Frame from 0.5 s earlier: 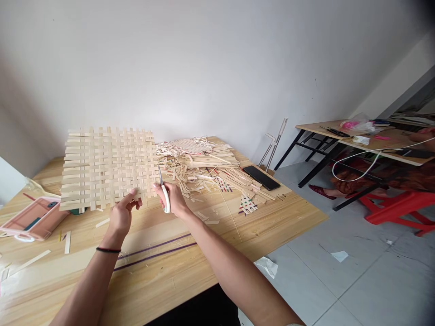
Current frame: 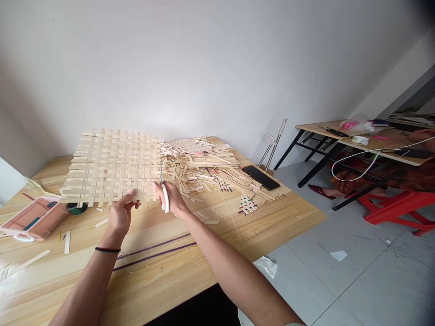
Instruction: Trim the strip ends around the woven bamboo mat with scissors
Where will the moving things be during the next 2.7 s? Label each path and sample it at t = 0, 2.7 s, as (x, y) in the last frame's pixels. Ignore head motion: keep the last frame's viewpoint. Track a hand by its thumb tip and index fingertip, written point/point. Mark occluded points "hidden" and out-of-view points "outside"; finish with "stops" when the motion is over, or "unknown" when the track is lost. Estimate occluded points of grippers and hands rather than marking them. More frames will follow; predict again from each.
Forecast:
woven bamboo mat: (114, 168) (123, 171)
left hand: (133, 191)/(135, 194) (124, 188)/(125, 186)

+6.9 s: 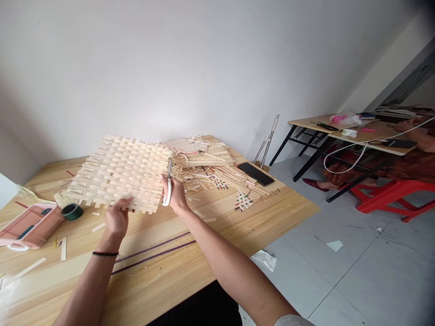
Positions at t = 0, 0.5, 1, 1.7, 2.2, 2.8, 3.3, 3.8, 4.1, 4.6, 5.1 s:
woven bamboo mat: hidden hidden hidden (127, 172) (128, 172) (127, 171) (120, 172) (119, 174) (118, 174) (100, 178) (100, 178)
white-handled scissors: (169, 183) (172, 180) (175, 178) (175, 179) (175, 179) (177, 178) (177, 179) (171, 183) (172, 184) (163, 188) (162, 188)
right hand: (159, 173)/(163, 186) (164, 170)/(165, 181) (166, 169)/(168, 179) (168, 168)/(169, 181) (168, 168)/(170, 182) (171, 167)/(170, 180) (169, 169)/(169, 179) (161, 174)/(163, 183) (160, 175)/(161, 181) (152, 182)/(155, 186) (152, 182)/(156, 191)

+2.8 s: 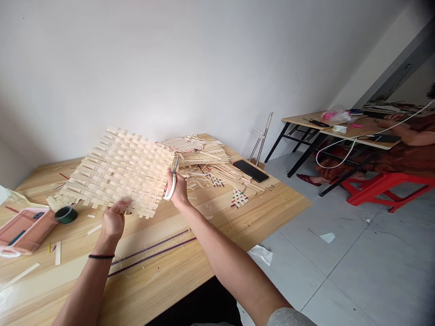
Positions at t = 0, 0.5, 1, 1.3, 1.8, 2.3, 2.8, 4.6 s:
woven bamboo mat: (122, 172) (115, 173) (113, 175) (112, 175) (94, 179) (94, 179) (94, 177) (109, 181)
white-handled scissors: (173, 177) (173, 178) (168, 182) (168, 184) (159, 188) (158, 188) (162, 186) (170, 183)
left hand: (126, 200)/(126, 203) (118, 192)/(119, 189) unknown
right hand: (167, 167)/(166, 179) (165, 168)/(165, 178) (157, 174)/(159, 182) (156, 175)/(157, 181) (148, 182)/(151, 186) (148, 182)/(152, 191) (151, 179)/(155, 189) (160, 174)/(164, 178)

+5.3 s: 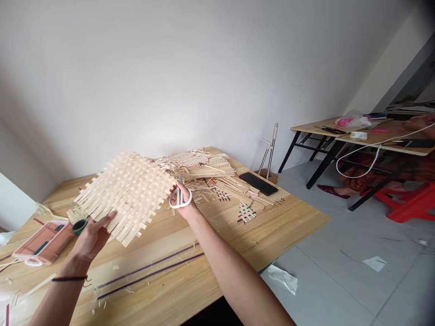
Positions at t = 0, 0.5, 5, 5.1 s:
woven bamboo mat: (127, 193) (89, 192) hidden (86, 194)
white-handled scissors: (181, 191) (158, 210) (151, 213) (152, 213)
left hand: (116, 211)/(111, 209) (105, 213)/(104, 216) unknown
right hand: (175, 180)/(175, 187) (146, 205)/(153, 216) (138, 211)/(147, 220) (139, 210)/(147, 219)

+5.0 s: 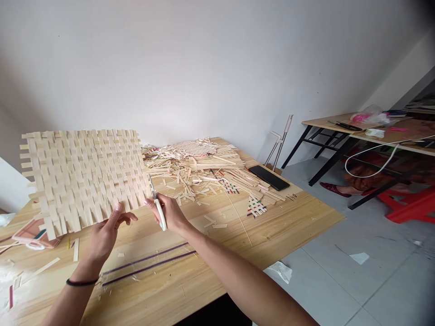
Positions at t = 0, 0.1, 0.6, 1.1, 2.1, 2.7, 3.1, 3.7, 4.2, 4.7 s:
woven bamboo mat: hidden (86, 179) (101, 177) (101, 177) (103, 180) (101, 176) (110, 175) (115, 179) stops
white-handled scissors: (156, 203) (157, 202) (159, 201) (160, 200) (160, 200) (164, 197) stops
right hand: (143, 200)/(152, 209) (144, 199)/(152, 209) (146, 196)/(154, 208) (148, 196)/(154, 207) (149, 194)/(153, 205) (153, 190)/(157, 202) stops

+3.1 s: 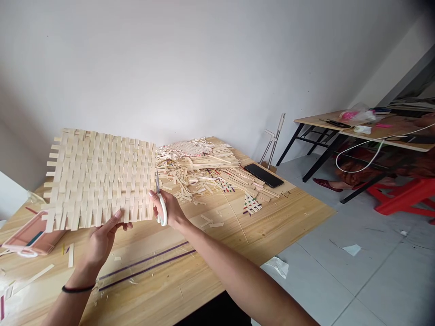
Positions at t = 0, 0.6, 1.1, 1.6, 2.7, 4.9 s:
woven bamboo mat: (104, 178) (110, 181) (112, 183) (112, 183) (113, 182) (121, 182)
right hand: (148, 192)/(154, 204) (150, 190)/(155, 202) (149, 190)/(155, 203) (150, 190)/(156, 204) (154, 185)/(158, 198) unknown

